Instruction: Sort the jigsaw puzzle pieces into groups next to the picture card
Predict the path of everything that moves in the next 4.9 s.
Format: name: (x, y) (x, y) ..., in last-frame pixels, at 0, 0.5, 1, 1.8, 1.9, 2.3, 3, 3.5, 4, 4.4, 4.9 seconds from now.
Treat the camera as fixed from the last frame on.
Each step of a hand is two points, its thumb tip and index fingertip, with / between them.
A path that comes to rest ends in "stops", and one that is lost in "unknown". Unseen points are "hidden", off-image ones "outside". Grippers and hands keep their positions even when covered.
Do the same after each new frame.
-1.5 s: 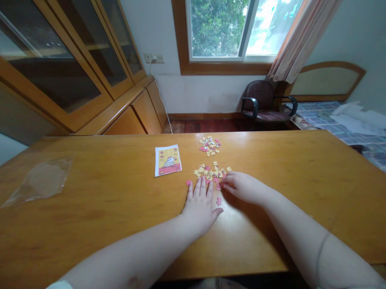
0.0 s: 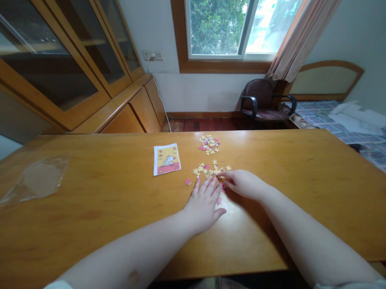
pink jigsaw puzzle pieces: (221, 191) (222, 192) (217, 199) (222, 194) stops
left hand: (226, 210)/(222, 184) (227, 211)/(223, 185) (219, 204)/(210, 180) (224, 208)/(215, 193) (222, 204)/(214, 192) (218, 199)/(211, 181) (215, 194)/(206, 176) (218, 197)/(212, 177) (212, 187)/(200, 169) (215, 187)/(206, 169) (204, 180)/(199, 164)
right hand: (225, 182)/(218, 176) (221, 178)/(218, 174) (211, 188)/(207, 167) (217, 176)/(212, 169) (218, 175)/(214, 174) (224, 171)/(222, 176) (228, 177)/(229, 173) (220, 178)/(222, 162) unknown

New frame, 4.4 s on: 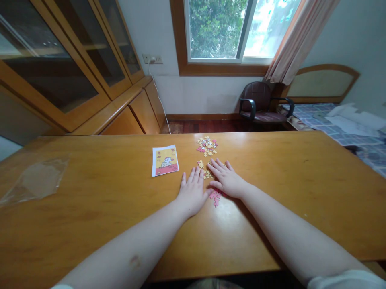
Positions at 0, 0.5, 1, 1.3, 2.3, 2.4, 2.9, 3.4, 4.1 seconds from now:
yellow jigsaw puzzle pieces: (205, 170) (209, 167) (212, 164) (214, 164) (217, 164) (217, 164) (218, 164) (221, 162) (226, 161)
left hand: (212, 188)/(203, 171) (201, 181)/(197, 165) (203, 181)/(199, 165) (205, 180)/(204, 166) (202, 175)/(200, 163) (204, 176)/(202, 163) (207, 174)/(203, 162) (209, 178)/(206, 163) (206, 174)/(204, 163)
right hand: (208, 183)/(206, 164) (208, 195)/(201, 174) (214, 184)/(213, 165) (209, 183)/(208, 164) (205, 193)/(202, 170) (205, 193)/(202, 170) (206, 185)/(204, 167) (208, 183)/(205, 165) (211, 177)/(210, 161)

